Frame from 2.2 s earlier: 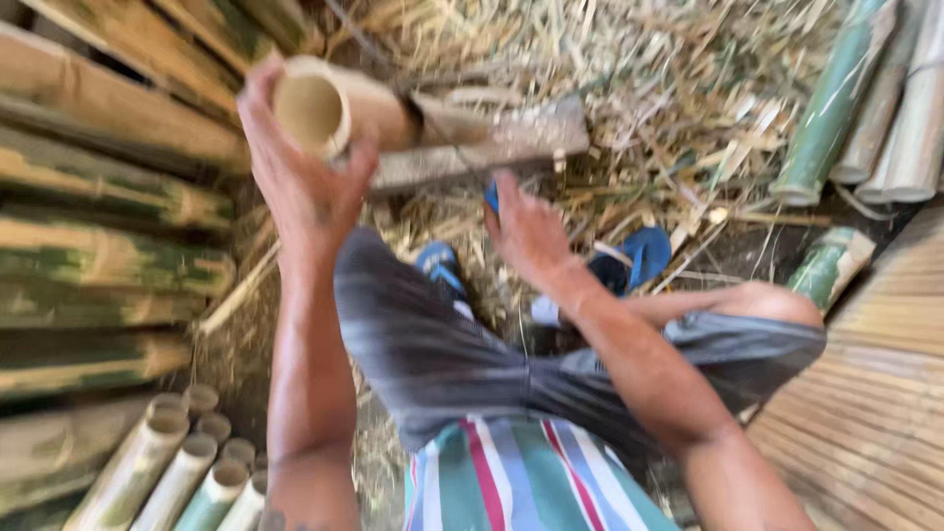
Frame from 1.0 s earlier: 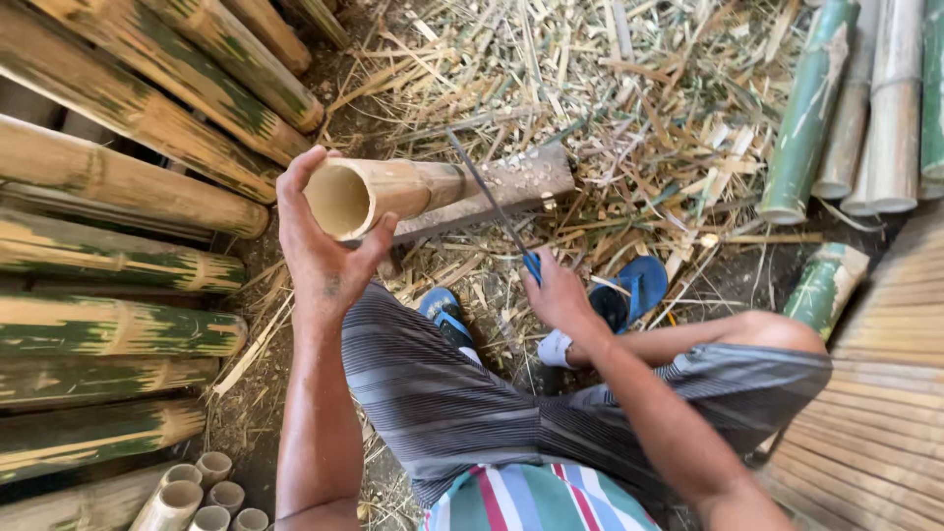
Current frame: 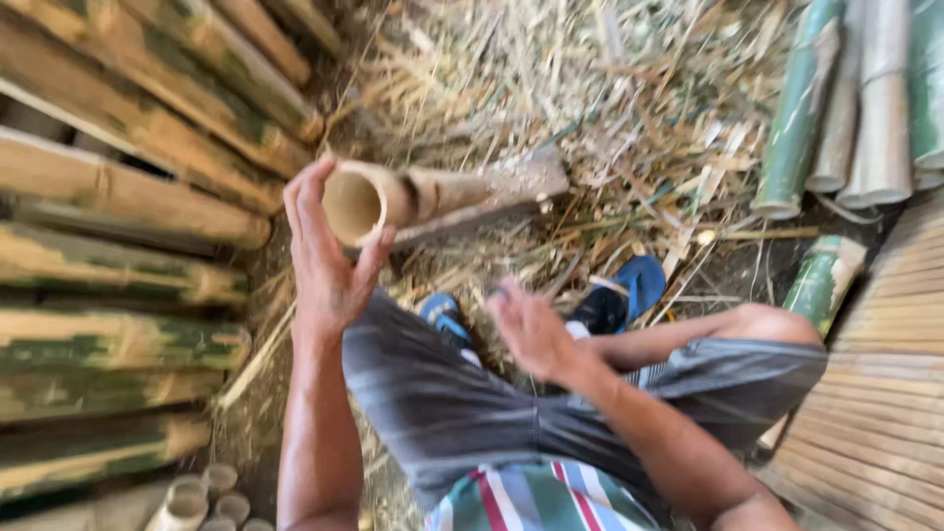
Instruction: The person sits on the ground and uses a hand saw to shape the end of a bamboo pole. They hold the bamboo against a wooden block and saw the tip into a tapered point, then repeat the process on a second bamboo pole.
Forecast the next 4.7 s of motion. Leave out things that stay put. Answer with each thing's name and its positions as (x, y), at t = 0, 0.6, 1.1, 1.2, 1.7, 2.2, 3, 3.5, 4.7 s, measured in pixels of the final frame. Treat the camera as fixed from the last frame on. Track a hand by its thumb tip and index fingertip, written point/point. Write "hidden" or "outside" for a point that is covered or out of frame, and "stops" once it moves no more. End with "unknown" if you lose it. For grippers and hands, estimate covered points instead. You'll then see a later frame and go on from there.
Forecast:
shaved bamboo tube: (395, 198) (404, 204) (383, 203) (377, 203) (388, 199) (368, 199) (379, 199) (370, 208) (356, 218)
long blade with blue handle: (450, 243) (427, 217) (467, 225) (489, 224) (413, 222) (497, 228) (443, 212) (405, 229) (454, 224)
left hand: (394, 230)/(328, 168) (411, 233)/(338, 165) (396, 228)/(316, 172) (385, 224)/(303, 175) (386, 216)/(306, 169) (358, 228)/(282, 179) (395, 227)/(304, 178) (382, 233)/(285, 192) (367, 247)/(268, 214)
right hand: (501, 307)/(497, 316) (506, 324)/(497, 330) (502, 290)/(504, 307) (516, 279)/(515, 302) (479, 310)/(480, 313) (519, 284)/(516, 306) (491, 304)/(489, 321) (476, 317)/(476, 317) (489, 294)/(489, 316)

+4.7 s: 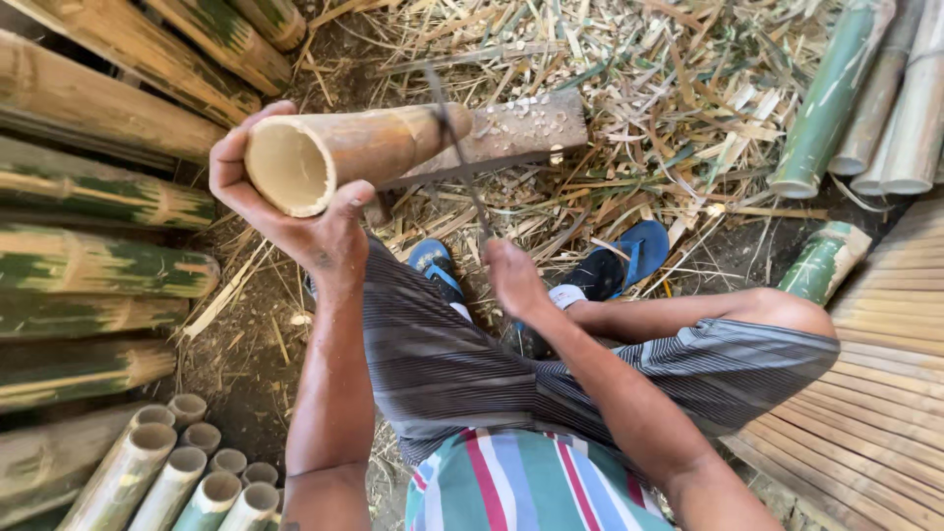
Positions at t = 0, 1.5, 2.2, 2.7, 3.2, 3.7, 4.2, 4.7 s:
shaved bamboo tube: (360, 149) (386, 139) (368, 146) (397, 142) (400, 136) (382, 144) (366, 152) (379, 143)
long blade with blue handle: (462, 159) (452, 140) (482, 164) (420, 151) (457, 141) (464, 159) (454, 156) (450, 143)
left hand: (376, 190)/(243, 133) (407, 181)/(284, 115) (376, 181)/(251, 130) (421, 192)/(276, 129) (419, 184)/(302, 116) (408, 185)/(293, 124) (389, 191)/(270, 135) (397, 186)/(299, 113)
right hand: (496, 243)/(491, 267) (499, 252)/(492, 271) (510, 246)/(509, 267) (491, 268)/(487, 277) (512, 275)/(501, 287) (500, 256)/(494, 276) (498, 253)/(493, 275) (498, 242)/(492, 267)

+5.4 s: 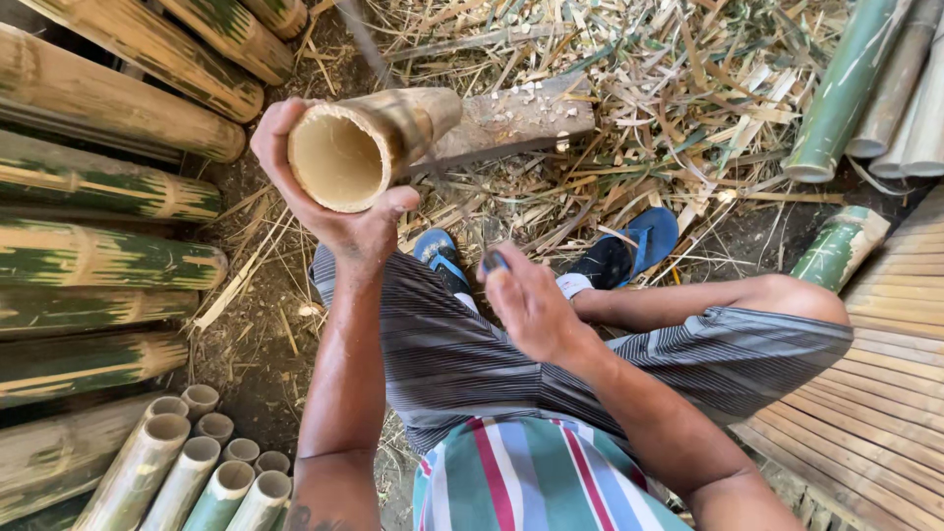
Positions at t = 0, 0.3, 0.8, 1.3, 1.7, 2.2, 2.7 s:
shaved bamboo tube: (378, 137) (375, 146) (373, 135) (345, 131) (345, 119) (307, 110) (272, 166)
long blade with blue handle: (420, 145) (445, 140) (428, 141) (473, 159) (418, 120) (386, 127) (501, 164)
left hand: (417, 197)/(294, 119) (414, 203)/(284, 124) (402, 203)/(273, 114) (365, 188)/(236, 116) (377, 176)/(241, 114) (331, 149)/(197, 139) (238, 196)/(182, 193)
right hand: (497, 268)/(492, 278) (496, 248)/(491, 271) (483, 262)/(478, 274) (498, 220)/(494, 251) (472, 236)/(465, 257) (447, 259)/(444, 265) (503, 236)/(522, 232)

